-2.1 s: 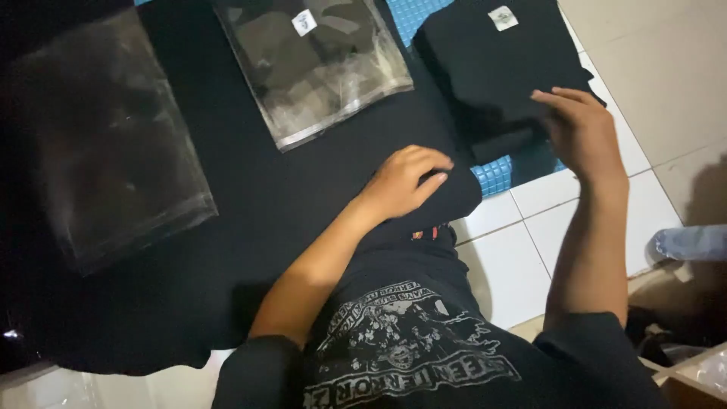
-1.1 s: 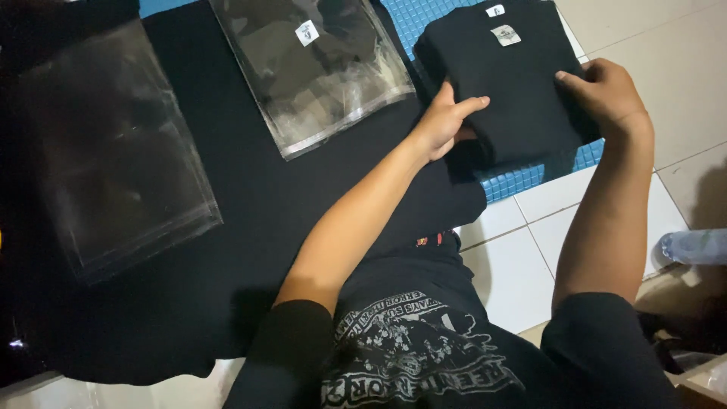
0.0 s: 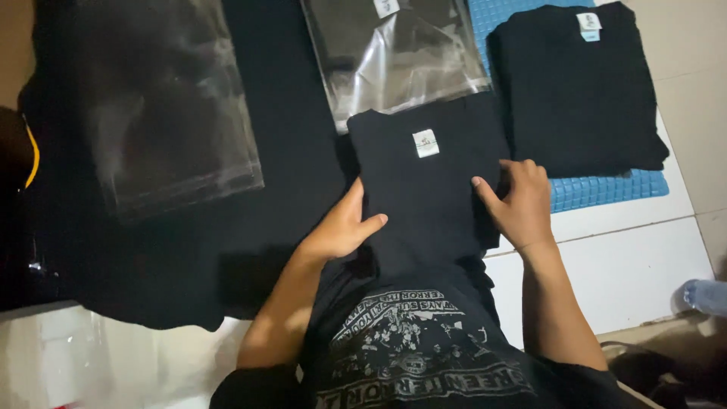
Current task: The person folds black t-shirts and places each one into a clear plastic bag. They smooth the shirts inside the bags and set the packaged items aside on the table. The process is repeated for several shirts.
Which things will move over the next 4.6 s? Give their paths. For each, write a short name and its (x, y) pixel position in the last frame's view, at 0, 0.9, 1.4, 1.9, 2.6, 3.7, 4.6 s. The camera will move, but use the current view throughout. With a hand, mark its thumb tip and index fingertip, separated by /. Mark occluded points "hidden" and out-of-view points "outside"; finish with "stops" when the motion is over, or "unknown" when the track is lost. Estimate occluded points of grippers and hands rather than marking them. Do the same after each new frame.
folded black t-shirt with white label: (429, 187) (270, 115) (245, 141) (251, 142) (232, 132) (254, 136) (240, 111)
left hand: (386, 218)/(378, 159) (224, 141)/(193, 110) (185, 145)/(174, 117) (200, 194)/(173, 187) (141, 90)/(122, 73) (167, 149)/(154, 148) (209, 153)/(198, 173)
right hand: (474, 180)/(501, 166) (321, 114)/(318, 79) (306, 202)/(284, 189) (264, 80)/(277, 54) (290, 107)/(299, 101) (287, 91)/(302, 73) (289, 96)/(308, 80)

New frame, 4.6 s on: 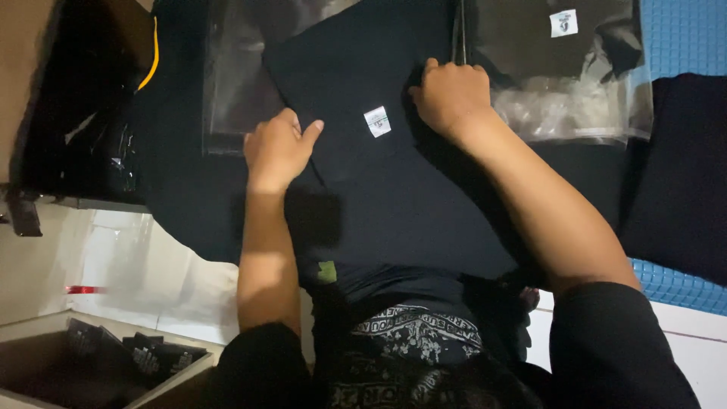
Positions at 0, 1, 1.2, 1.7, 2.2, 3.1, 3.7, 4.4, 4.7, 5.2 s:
folded black t-shirt with white label: (358, 89) (350, 83) (345, 83) (345, 67) (350, 63) (422, 50) (446, 54) (436, 51) (466, 48) (537, 44)
clear plastic bag: (252, 51) (252, 51) (252, 51) (252, 51) (252, 51) (265, 83) (285, 71) (289, 64) (295, 59) (280, 34)
left hand: (319, 121)/(300, 136) (293, 85)/(280, 87) (302, 96)/(283, 80) (348, 116)/(345, 93) (263, 144)/(276, 130) (273, 69)/(264, 83) (322, 128)/(320, 119) (290, 104)/(293, 97) (308, 96)/(305, 71) (328, 86)/(295, 41)
right hand: (411, 89)/(435, 79) (399, 70)/(424, 68) (393, 95)/(411, 29) (349, 155)/(377, 97) (386, 120)/(380, 97) (441, 91)/(432, 79) (464, 81)/(457, 70) (463, 86)/(449, 65) (489, 71)/(481, 57) (549, 88)/(541, 83)

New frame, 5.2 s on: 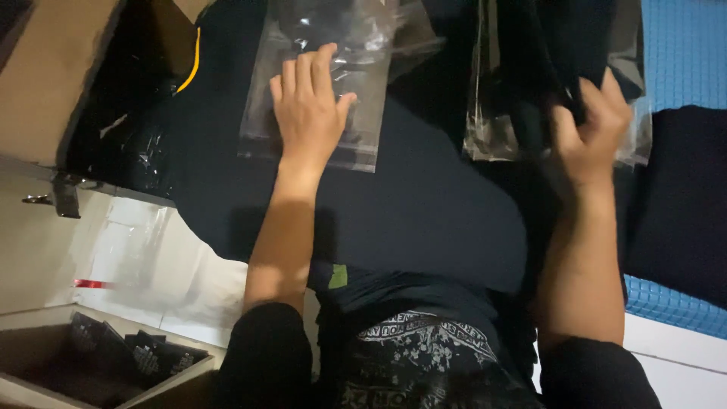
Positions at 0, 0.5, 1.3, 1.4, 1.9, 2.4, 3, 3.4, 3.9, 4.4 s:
folded black t-shirt with white label: (551, 62) (438, 152) (413, 92) (415, 88) (421, 68) (431, 90) (399, 106) (438, 89) (399, 107) (379, 113)
clear plastic bag: (346, 28) (343, 43) (385, 35) (392, 34) (433, 56) (430, 99) (391, 112) (488, 128) (472, 136) (434, 133)
left hand: (354, 94)/(330, 49) (335, 67)/(338, 44) (356, 77)/(362, 68) (361, 77)/(369, 68) (451, 137)/(456, 133) (290, 109)/(305, 86) (382, 118)/(422, 108) (457, 180)/(462, 168) (294, 146)/(308, 158) (289, 104)/(290, 86)
right hand: (561, 103)/(554, 98) (520, 185)/(497, 166) (469, 149)/(454, 121) (468, 150)/(452, 123) (465, 132)/(465, 111) (483, 178)/(474, 132) (457, 162)/(447, 130) (488, 144)/(482, 116) (450, 150)/(439, 130) (425, 138)/(410, 120)

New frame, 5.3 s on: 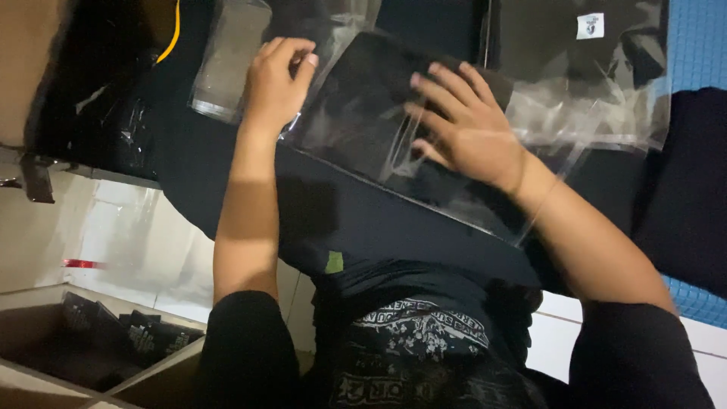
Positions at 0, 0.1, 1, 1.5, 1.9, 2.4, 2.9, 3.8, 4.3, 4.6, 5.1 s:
folded black t-shirt with white label: (398, 114) (404, 113) (403, 120) (409, 100) (406, 94) (386, 92) (370, 83) (375, 83) (372, 78) stops
clear plastic bag: (441, 131) (438, 130) (433, 141) (444, 119) (446, 116) (409, 110) (390, 101) (392, 98) (392, 101) (391, 101) (385, 105)
left hand: (310, 59)/(313, 48) (328, 69)/(330, 42) (346, 94)/(350, 57) (340, 83)/(341, 45) (341, 87)/(337, 48) (359, 104)/(350, 44) (363, 105)/(355, 46) (356, 110)/(342, 41) (365, 137)/(362, 53) (355, 140)/(350, 49) (334, 115)/(310, 131)
right hand: (411, 146)/(406, 107) (400, 167)/(393, 106) (368, 145)/(385, 79) (351, 107)/(370, 47) (352, 104)/(368, 42) (381, 172)/(377, 95) (366, 151)/(374, 76) (399, 152)/(389, 112) (381, 191)/(369, 130) (401, 232)/(396, 168) (452, 89)/(474, 73)

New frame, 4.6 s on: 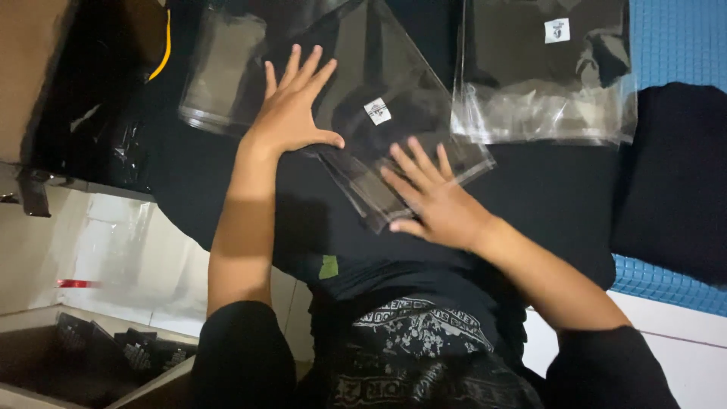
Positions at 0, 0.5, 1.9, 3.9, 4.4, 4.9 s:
folded black t-shirt with white label: (358, 85) (352, 83) (375, 140) outside stops
clear plastic bag: (375, 108) (370, 111) (378, 177) (530, 44) stops
left hand: (343, 146)/(334, 60) (321, 123)/(300, 139) (316, 188)/(284, 140) outside outside outside
right hand: (390, 231)/(382, 170) (431, 94)/(452, 78) (432, 166)/(427, 165) unknown

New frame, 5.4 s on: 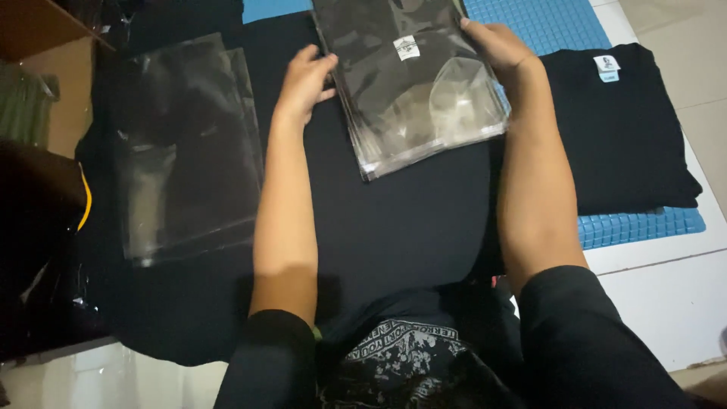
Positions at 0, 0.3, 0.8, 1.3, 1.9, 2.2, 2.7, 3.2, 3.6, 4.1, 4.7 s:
folded black t-shirt with white and blue label: (619, 131) (619, 131) (619, 131) (619, 131) (618, 128) (614, 151) (596, 155) (470, 206) (341, 202) (328, 200) (318, 192)
left hand: (334, 59)/(324, 48) (337, 61)/(322, 43) (311, 66)/(309, 56) (440, 166)/(446, 157) (577, 152)/(573, 165) (588, 147)/(553, 134) (570, 132)/(557, 125) (447, 183)/(457, 142) (320, 150)/(331, 140) (257, 212)/(241, 221) (234, 214)/(212, 200)
right hand: (461, 24)/(453, 43) (457, 34)/(466, 54) (508, 56)/(485, 54) (601, 209)/(609, 164) (655, 178)/(662, 154) (641, 214)/(640, 189) (674, 159)/(687, 162) (545, 264)/(542, 223) (360, 264)/(364, 270) (414, 197)/(407, 185) (374, 199)/(387, 189)

